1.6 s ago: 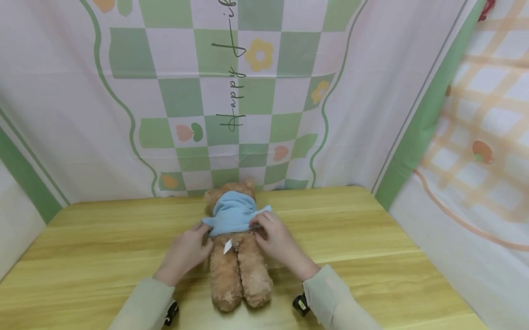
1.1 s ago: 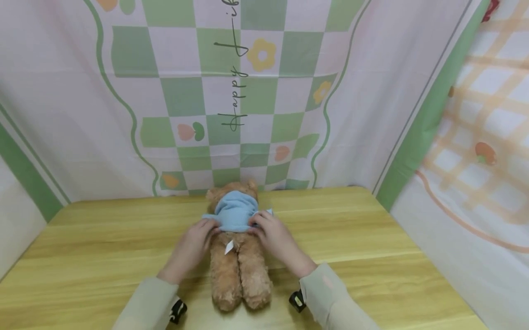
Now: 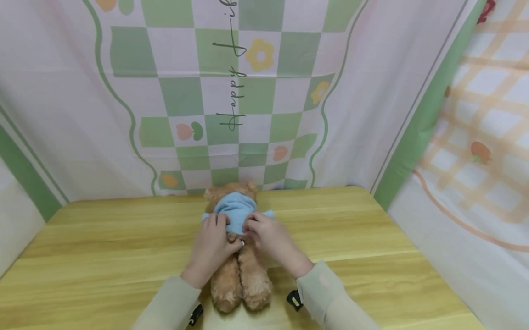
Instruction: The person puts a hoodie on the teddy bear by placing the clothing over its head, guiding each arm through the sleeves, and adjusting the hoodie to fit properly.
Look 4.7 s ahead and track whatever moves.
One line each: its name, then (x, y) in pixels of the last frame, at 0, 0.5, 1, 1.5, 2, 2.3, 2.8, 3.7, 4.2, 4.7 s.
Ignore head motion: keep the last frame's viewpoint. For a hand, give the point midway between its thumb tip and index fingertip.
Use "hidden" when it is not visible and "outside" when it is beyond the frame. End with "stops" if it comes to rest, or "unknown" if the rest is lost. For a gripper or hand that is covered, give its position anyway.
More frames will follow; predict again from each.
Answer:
left hand: (245, 231) (247, 229) (247, 233) (247, 237) (237, 226) (237, 226) (231, 223) (239, 239) (241, 244) (239, 236)
right hand: (254, 233) (254, 218) (260, 212) (255, 212) (253, 215) (252, 214) (249, 218) (263, 239) (267, 247) (264, 244)

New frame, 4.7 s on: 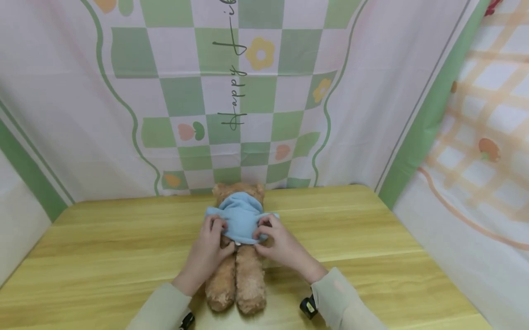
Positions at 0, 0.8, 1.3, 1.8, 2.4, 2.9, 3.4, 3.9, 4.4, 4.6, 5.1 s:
left hand: (242, 236) (239, 233) (234, 231) (236, 237) (235, 233) (230, 227) (230, 236) (227, 232) (232, 234) (231, 236) (230, 239)
right hand: (266, 244) (260, 231) (259, 234) (263, 235) (263, 239) (264, 242) (262, 245) (261, 200) (260, 194) (269, 199) (273, 198)

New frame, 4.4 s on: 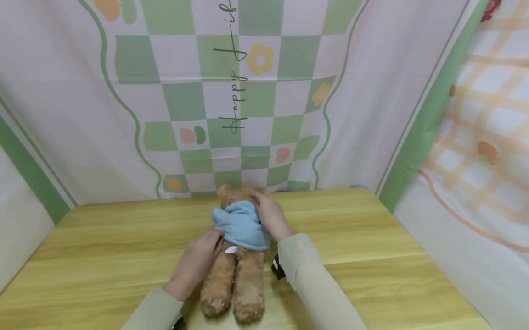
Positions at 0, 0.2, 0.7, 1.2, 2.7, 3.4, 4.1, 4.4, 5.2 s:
brown teddy bear: (238, 251) (239, 252) (242, 252) (239, 251) (238, 249) (238, 247) (238, 247) (236, 246) (252, 243)
left hand: (233, 238) (232, 239) (231, 243) (236, 238) (225, 232) (223, 224) (243, 220) (245, 223) (247, 226)
right hand: (261, 198) (270, 202) (274, 201) (278, 228) (261, 234) (264, 237) (268, 223) (263, 225) (265, 220)

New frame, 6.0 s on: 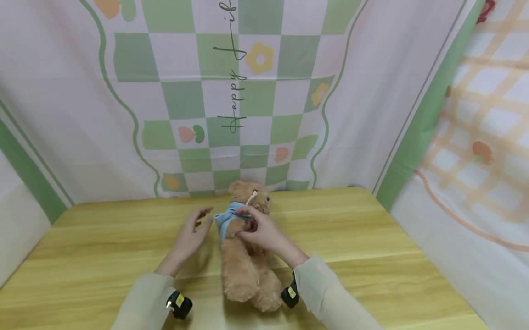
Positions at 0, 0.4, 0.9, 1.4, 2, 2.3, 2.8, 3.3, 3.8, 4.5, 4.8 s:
left hand: (227, 215) (245, 225) (236, 226) (232, 229) (231, 237) (232, 235) (230, 235) (232, 236) (239, 241) (259, 235) (259, 232)
right hand: (248, 224) (259, 222) (270, 233) (271, 219) (269, 228) (273, 230) (269, 230) (266, 229) (270, 227) (274, 227) (276, 230)

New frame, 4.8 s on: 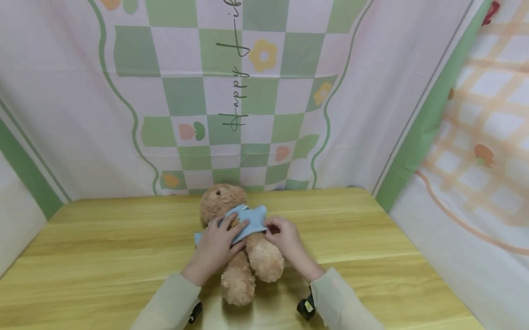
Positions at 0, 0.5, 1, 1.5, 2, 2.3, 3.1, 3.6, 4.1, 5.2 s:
brown teddy bear: (238, 240) (239, 243) (240, 244) (240, 245) (242, 246) (249, 244) (243, 243) (242, 242) (242, 242) (244, 238)
left hand: (259, 232) (262, 238) (268, 239) (266, 242) (267, 246) (268, 248) (272, 244) (272, 242) (269, 239) (227, 213)
right hand: (276, 230) (282, 214) (276, 222) (278, 222) (287, 232) (292, 223) (290, 216) (287, 220) (289, 214) (252, 227)

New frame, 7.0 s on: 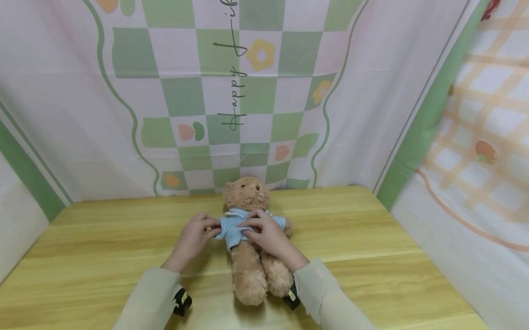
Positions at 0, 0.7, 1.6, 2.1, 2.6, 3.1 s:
left hand: (232, 229) (230, 226) (227, 225) (221, 219) (221, 220) (217, 218)

